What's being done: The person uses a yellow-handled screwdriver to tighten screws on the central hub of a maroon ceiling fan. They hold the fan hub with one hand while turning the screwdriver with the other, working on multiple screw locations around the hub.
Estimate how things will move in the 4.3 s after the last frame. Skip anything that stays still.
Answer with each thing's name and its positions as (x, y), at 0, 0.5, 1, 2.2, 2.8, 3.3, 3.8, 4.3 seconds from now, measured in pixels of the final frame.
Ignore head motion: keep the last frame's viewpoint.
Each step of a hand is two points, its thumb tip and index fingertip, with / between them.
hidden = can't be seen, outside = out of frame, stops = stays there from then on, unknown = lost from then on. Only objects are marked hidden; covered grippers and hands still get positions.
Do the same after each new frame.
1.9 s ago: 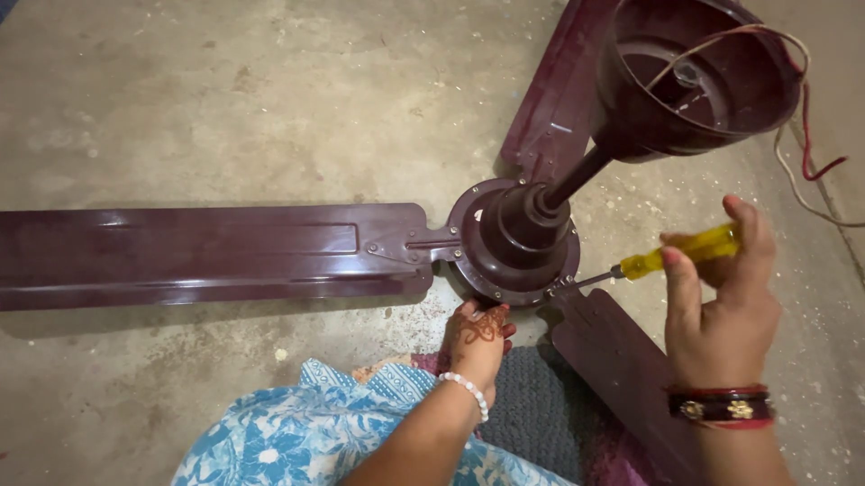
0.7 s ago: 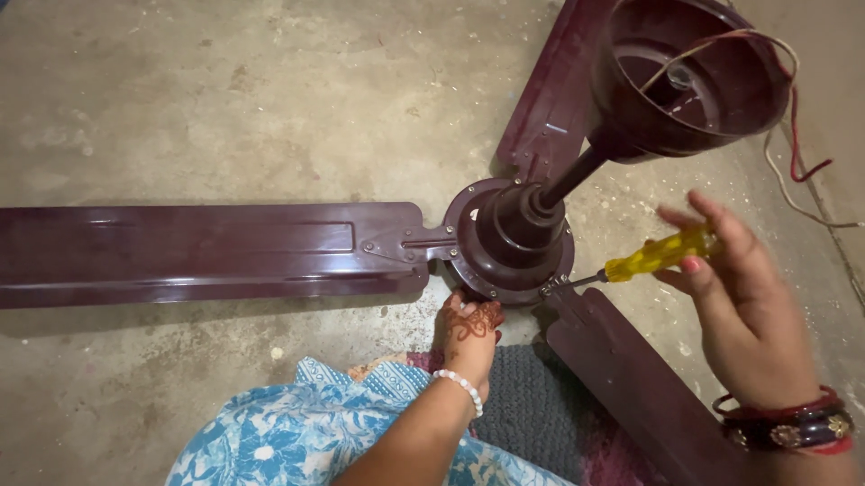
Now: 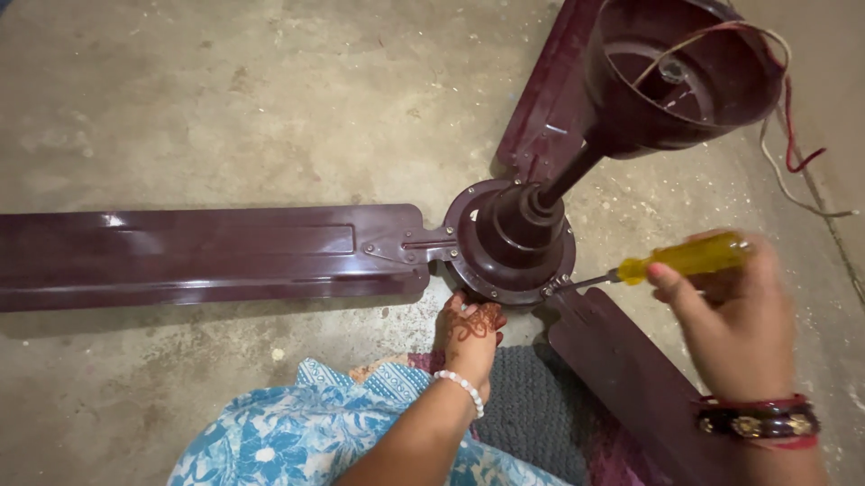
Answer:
yellow-handled screwdriver: (657, 266) (664, 265) (653, 270) (645, 272) (638, 271) (650, 269) (614, 275) (610, 289)
right hand: (659, 270)/(699, 242) (660, 265)/(695, 243) (649, 267)/(680, 250) (638, 273)/(669, 252) (624, 280)/(704, 219) (680, 284)/(674, 243) (643, 286)/(621, 263) (610, 283)/(658, 272)

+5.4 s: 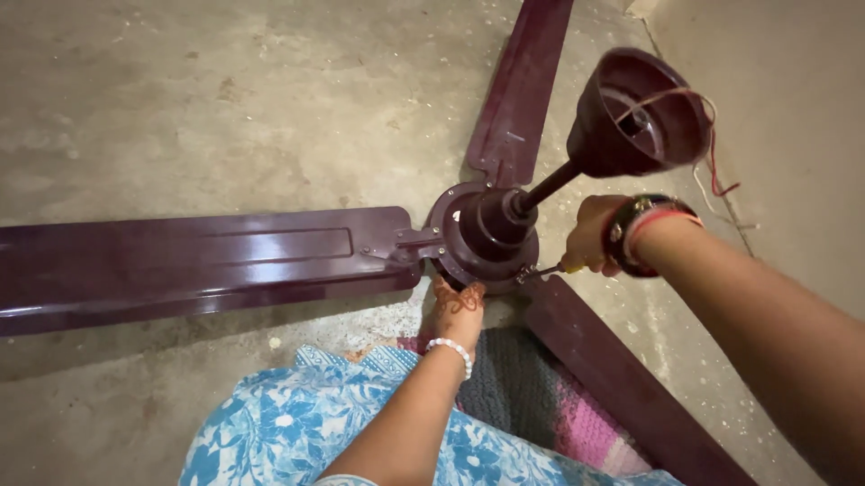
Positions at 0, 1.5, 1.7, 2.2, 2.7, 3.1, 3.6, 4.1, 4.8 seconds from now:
yellow-handled screwdriver: (570, 265) (655, 333) (648, 338) (622, 342) (619, 331) (611, 329) (604, 299) (591, 286) (593, 284)
left hand: (478, 287)/(441, 277) (498, 277)/(497, 282) (497, 280)/(484, 291) (505, 287)/(498, 295) (512, 286)/(511, 305) (511, 285)/(509, 302) (510, 287)/(506, 306) (506, 287)/(493, 311) (506, 288)/(502, 319)
right hand: (565, 264)/(597, 270) (664, 358)/(664, 335) (663, 364)/(662, 339) (643, 363)/(634, 339) (633, 350)/(630, 326) (623, 347)/(619, 319) (617, 310)/(596, 295) (608, 290)/(594, 286) (592, 277)/(597, 292)

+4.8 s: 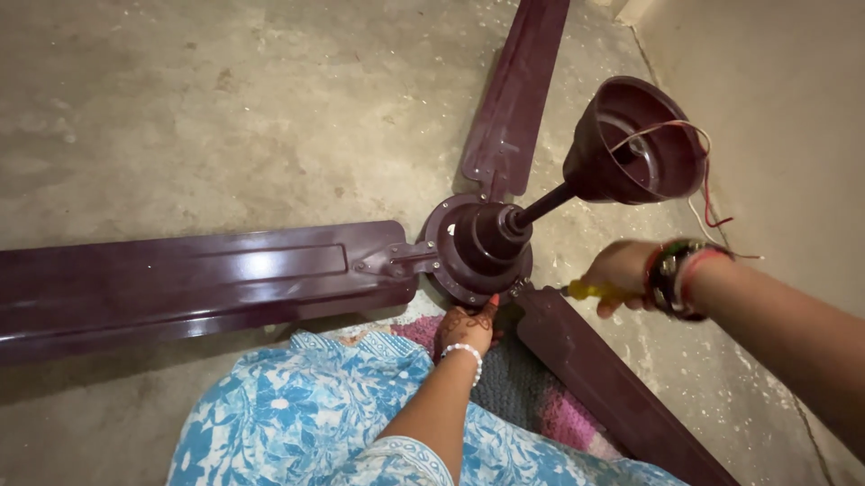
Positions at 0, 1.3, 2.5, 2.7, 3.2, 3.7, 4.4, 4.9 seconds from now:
yellow-handled screwdriver: (580, 289) (583, 294) (560, 290) (560, 293) (588, 314) (596, 313) (592, 312) (571, 303)
left hand: (497, 289)/(492, 319) (500, 291)/(493, 329) (502, 292)/(475, 315) (502, 295)/(480, 322) (498, 294)/(477, 320) (499, 291)/(491, 312) (501, 291)/(501, 315) (502, 288)/(466, 307)
right hand: (579, 282)/(584, 297) (596, 299)/(592, 293) (581, 298)/(584, 294) (571, 300)/(582, 301) (576, 301)/(575, 325) (609, 330)/(592, 303) (604, 323)/(584, 299) (571, 315)/(573, 310)

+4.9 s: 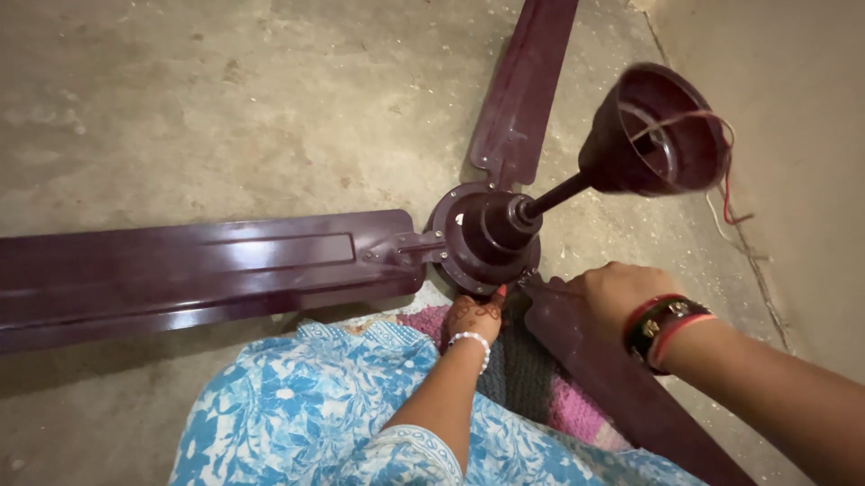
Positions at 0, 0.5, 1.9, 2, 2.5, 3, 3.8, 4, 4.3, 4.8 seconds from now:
yellow-handled screwdriver: (577, 296) (592, 296) (598, 306) (592, 303) (568, 288) (569, 288) (600, 332) (610, 360) (646, 366) (640, 380)
left hand: (508, 281)/(471, 300) (505, 290)/(475, 310) (506, 283)/(507, 313) (506, 283)/(497, 312) (510, 286)/(482, 312) (507, 288)/(479, 317) (510, 284)/(475, 309) (507, 281)/(487, 310) (500, 294)/(495, 317) (495, 280)/(486, 307)
right hand: (578, 308)/(579, 303) (586, 288)/(587, 305) (606, 317)/(590, 297) (597, 310)/(582, 295) (574, 295)/(581, 299) (571, 285)/(571, 291) (596, 316)/(584, 335) (602, 346)/(595, 356) (656, 389)/(642, 353) (641, 398)/(648, 365)

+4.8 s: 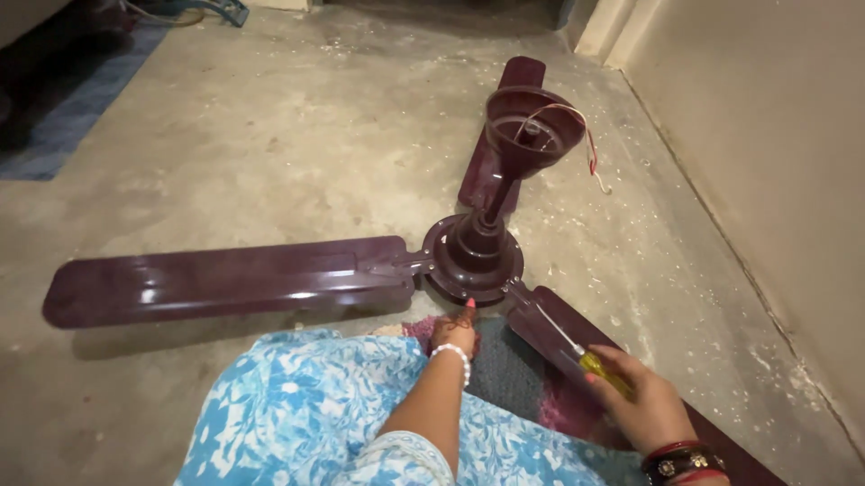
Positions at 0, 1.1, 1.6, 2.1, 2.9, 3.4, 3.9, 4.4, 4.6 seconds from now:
yellow-handled screwdriver: (591, 362) (553, 318) (532, 286) (528, 290) (548, 297) (539, 293) (519, 291) (515, 288) (522, 290)
left hand: (475, 298)/(471, 325) (480, 298)/(465, 318) (481, 301)/(460, 319) (483, 305)/(449, 315) (482, 305)/(447, 320) stops
right hand: (591, 376)/(597, 349) (560, 331)/(552, 308) (543, 292)/(524, 281) (531, 299)/(528, 297) (548, 304)/(540, 292) (540, 296)/(539, 293) (525, 298)/(535, 300) (517, 287)/(524, 290) (521, 287)/(528, 292)

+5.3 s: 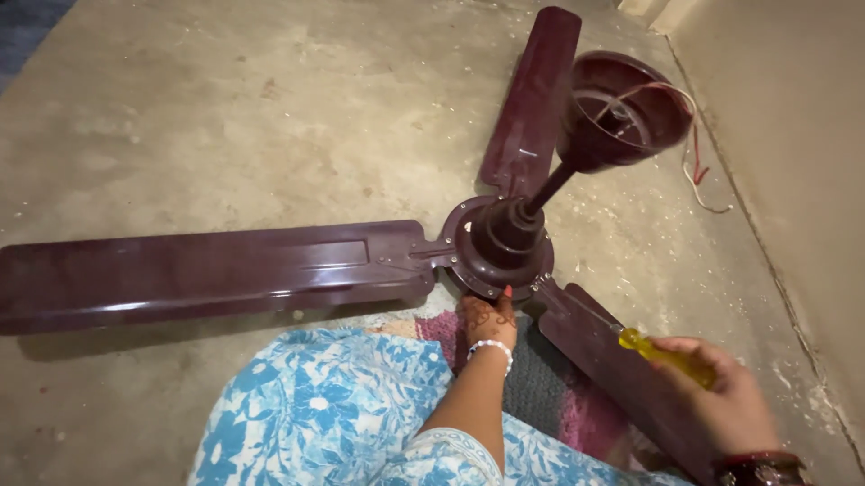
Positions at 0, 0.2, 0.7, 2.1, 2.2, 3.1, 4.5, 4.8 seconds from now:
yellow-handled screwdriver: (632, 340) (658, 332) (624, 300) (582, 273) (582, 272) (582, 272) (580, 273) (581, 282)
right hand: (660, 367)/(660, 344) (692, 354)/(703, 341) (648, 296)/(674, 289) (583, 267)/(596, 254) (586, 270)/(599, 258) (587, 268)/(601, 260) (587, 269)/(599, 261) (593, 300)/(572, 267)

